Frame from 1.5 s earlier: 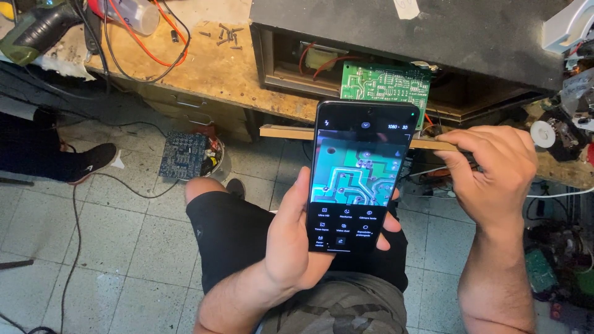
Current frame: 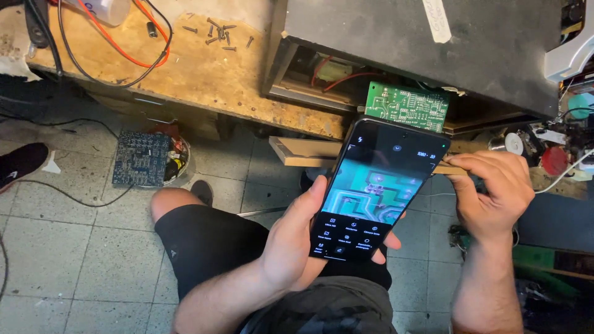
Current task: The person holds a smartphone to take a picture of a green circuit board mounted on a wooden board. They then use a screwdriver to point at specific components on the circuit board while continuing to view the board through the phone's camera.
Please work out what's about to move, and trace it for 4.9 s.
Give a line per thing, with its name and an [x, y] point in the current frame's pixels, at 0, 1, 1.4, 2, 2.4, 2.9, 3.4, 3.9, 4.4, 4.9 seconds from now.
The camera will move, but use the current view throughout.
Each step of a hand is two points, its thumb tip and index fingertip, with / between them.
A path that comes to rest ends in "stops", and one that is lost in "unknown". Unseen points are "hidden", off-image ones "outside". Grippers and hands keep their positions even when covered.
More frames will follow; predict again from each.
left hand: [323, 177]/[392, 201] [322, 179]/[393, 200] [323, 180]/[393, 200] [324, 180]/[393, 203] [324, 181]/[393, 203] [325, 177]/[393, 200] [325, 172]/[393, 194] [325, 169]/[392, 188] stops

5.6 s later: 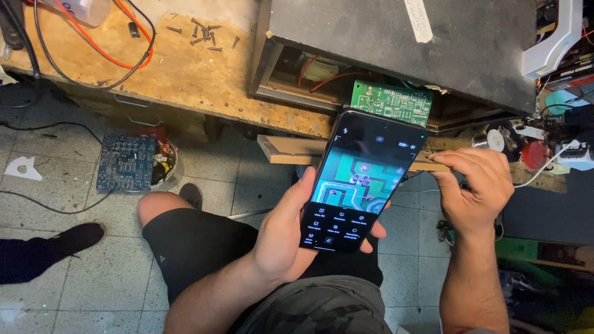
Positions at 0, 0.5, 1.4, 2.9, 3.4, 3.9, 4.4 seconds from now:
black smartphone: [359, 183] [360, 185] [360, 185] [355, 182] [355, 182] [355, 182] [344, 184]
left hand: [312, 169]/[379, 186] [312, 171]/[380, 192] [313, 170]/[380, 190] [309, 168]/[375, 185] [309, 168]/[375, 182] [308, 168]/[376, 184] [300, 167]/[365, 177]

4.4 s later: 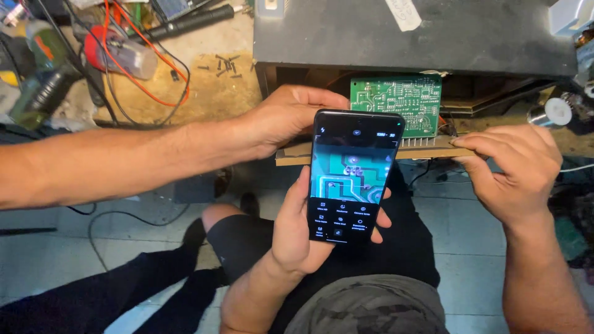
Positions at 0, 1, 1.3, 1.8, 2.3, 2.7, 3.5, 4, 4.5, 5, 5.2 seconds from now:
black smartphone: [353, 178] [340, 175] stops

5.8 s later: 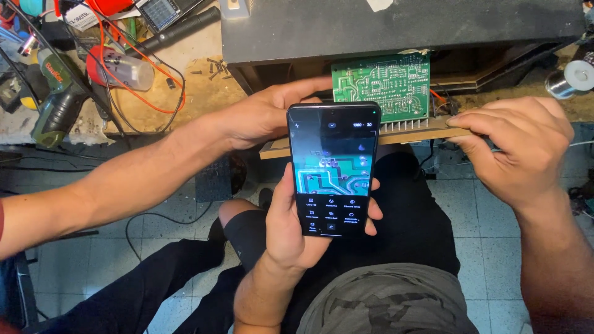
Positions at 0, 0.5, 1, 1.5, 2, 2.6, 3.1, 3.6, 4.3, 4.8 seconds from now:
black smartphone: [332, 170] [333, 170] [325, 171] [323, 170] [321, 172] [332, 173] [334, 174] [337, 175] [352, 180] [354, 190]
left hand: [291, 164]/[359, 158] [291, 163]/[361, 159] [286, 166]/[355, 160] [286, 165]/[353, 160] [284, 169]/[351, 161] [290, 166]/[358, 161] [292, 167]/[361, 162] [295, 168]/[365, 165] [306, 170]/[377, 167] [306, 179]/[383, 180]

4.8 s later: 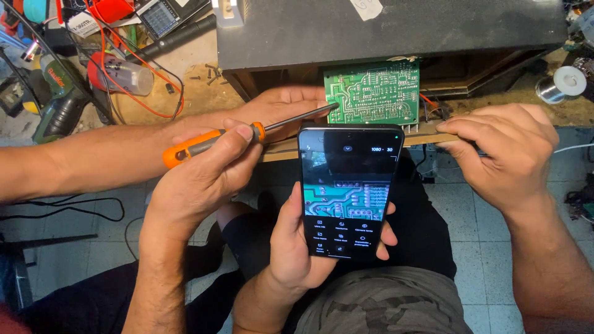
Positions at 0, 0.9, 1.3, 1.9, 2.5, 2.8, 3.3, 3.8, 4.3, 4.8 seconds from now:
black smartphone: [346, 192] [351, 201] [350, 202] [349, 202] [350, 201] [349, 201] [347, 201] [348, 201] [347, 199] [326, 267]
left hand: [299, 182]/[374, 183] [304, 193]/[378, 184] [303, 195]/[376, 186] [302, 194]/[375, 185] [302, 193]/[376, 187] [301, 193]/[376, 188] [300, 192]/[375, 185] [300, 193]/[377, 188] [299, 193]/[375, 188] [300, 197]/[366, 212]

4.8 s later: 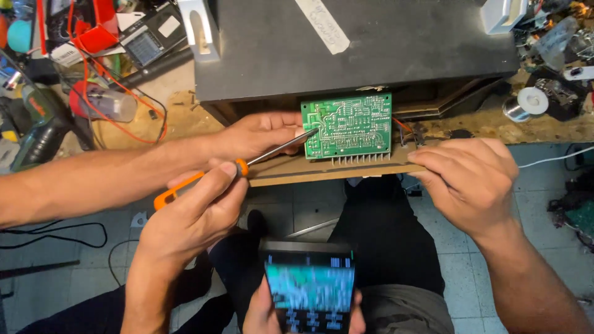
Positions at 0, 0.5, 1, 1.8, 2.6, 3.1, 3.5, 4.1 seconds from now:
black smartphone: [309, 292] [306, 275] [309, 254] [316, 240] [332, 224] stops
left hand: [282, 221]/[347, 234] [302, 136]/[325, 129] [303, 132]/[328, 128] [301, 134]/[326, 128] [287, 219]/[356, 213] [284, 220]/[356, 214] stops
right hand: [411, 160]/[413, 159] [415, 165]/[412, 164] [409, 176]/[412, 162] [410, 179]/[413, 163] [418, 158]/[417, 161] [409, 165]/[417, 160] stops

